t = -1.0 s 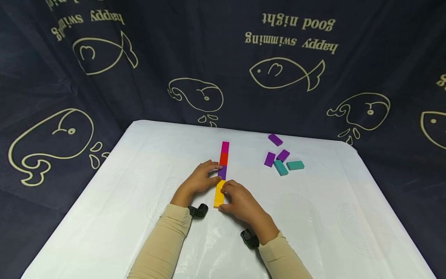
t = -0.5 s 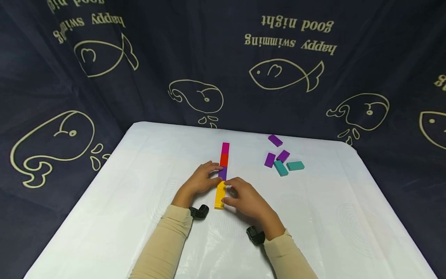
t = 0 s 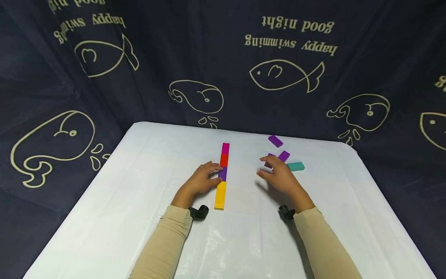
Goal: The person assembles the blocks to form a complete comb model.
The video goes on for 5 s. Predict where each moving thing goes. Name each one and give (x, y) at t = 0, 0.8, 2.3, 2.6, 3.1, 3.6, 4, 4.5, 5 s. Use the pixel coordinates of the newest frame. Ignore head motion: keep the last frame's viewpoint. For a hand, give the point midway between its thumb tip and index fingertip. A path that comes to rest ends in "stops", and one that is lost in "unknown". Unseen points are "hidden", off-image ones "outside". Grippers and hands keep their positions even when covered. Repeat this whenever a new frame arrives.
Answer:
purple block: (269, 160) (269, 160) (269, 160) (269, 161) (264, 163) (251, 174) (242, 181) (231, 193) (223, 205)
left hand: (222, 175) (222, 175) (222, 175) (222, 175) (222, 175) (223, 177) (224, 184) stops
right hand: (261, 166) (273, 157) (272, 161) (272, 160) (267, 163) (253, 176) (243, 184) (233, 196) (225, 208)

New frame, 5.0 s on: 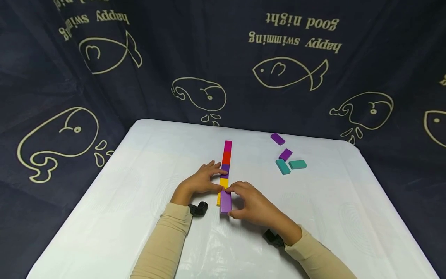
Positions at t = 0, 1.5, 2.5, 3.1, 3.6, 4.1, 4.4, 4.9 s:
purple block: (226, 201) (222, 218) stops
right hand: (227, 205) (222, 221) (221, 218) (221, 218) (221, 218) (235, 203) (253, 177) (274, 157)

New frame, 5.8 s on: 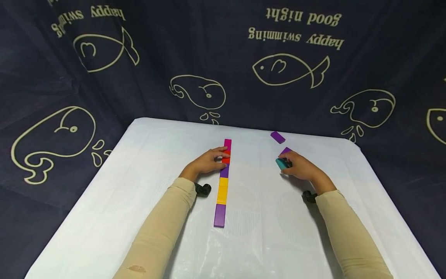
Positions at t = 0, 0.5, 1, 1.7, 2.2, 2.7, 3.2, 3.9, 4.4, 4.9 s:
teal block: (282, 164) (281, 164) (280, 164) (278, 164) (268, 155) (252, 147) (242, 143) (238, 144) stops
right hand: (282, 165) (283, 163) (283, 164) (282, 164) (271, 155) (254, 146) (244, 142) (240, 143) stops

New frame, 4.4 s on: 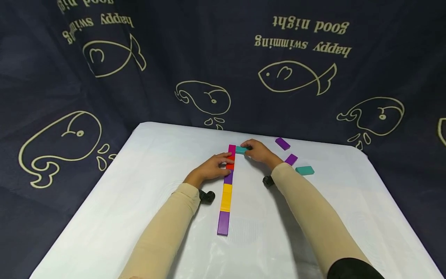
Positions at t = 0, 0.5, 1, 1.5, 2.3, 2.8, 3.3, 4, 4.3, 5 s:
teal block: (305, 170) (305, 170) (305, 170) (304, 170) (303, 170) (304, 171) (303, 170) (279, 162) (269, 159) (252, 160)
right hand: (245, 149) (243, 150) (249, 146) (278, 154) (305, 168) (307, 171) (306, 169) (283, 161) (272, 158) (254, 159)

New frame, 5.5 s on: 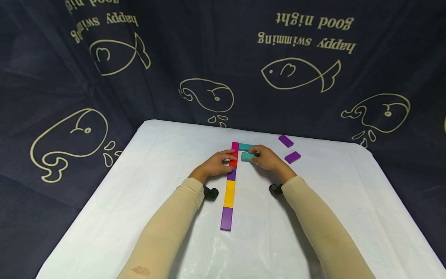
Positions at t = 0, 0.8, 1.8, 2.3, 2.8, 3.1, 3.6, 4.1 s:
right hand: (251, 156) (248, 155) (247, 155) (247, 155) (266, 153) (284, 153) (292, 156) (293, 157)

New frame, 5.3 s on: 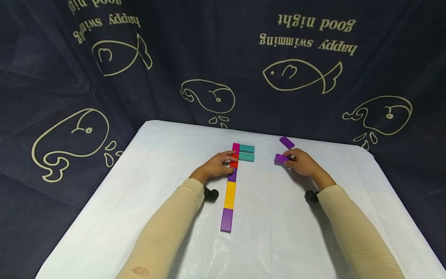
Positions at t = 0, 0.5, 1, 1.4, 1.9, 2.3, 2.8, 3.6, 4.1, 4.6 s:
purple block: (282, 160) (266, 162) (256, 165) (250, 165) (246, 166) stops
right hand: (286, 159) (270, 162) (259, 164) (252, 166) (248, 166) (247, 166) (246, 165) (262, 155) (285, 147) (288, 140)

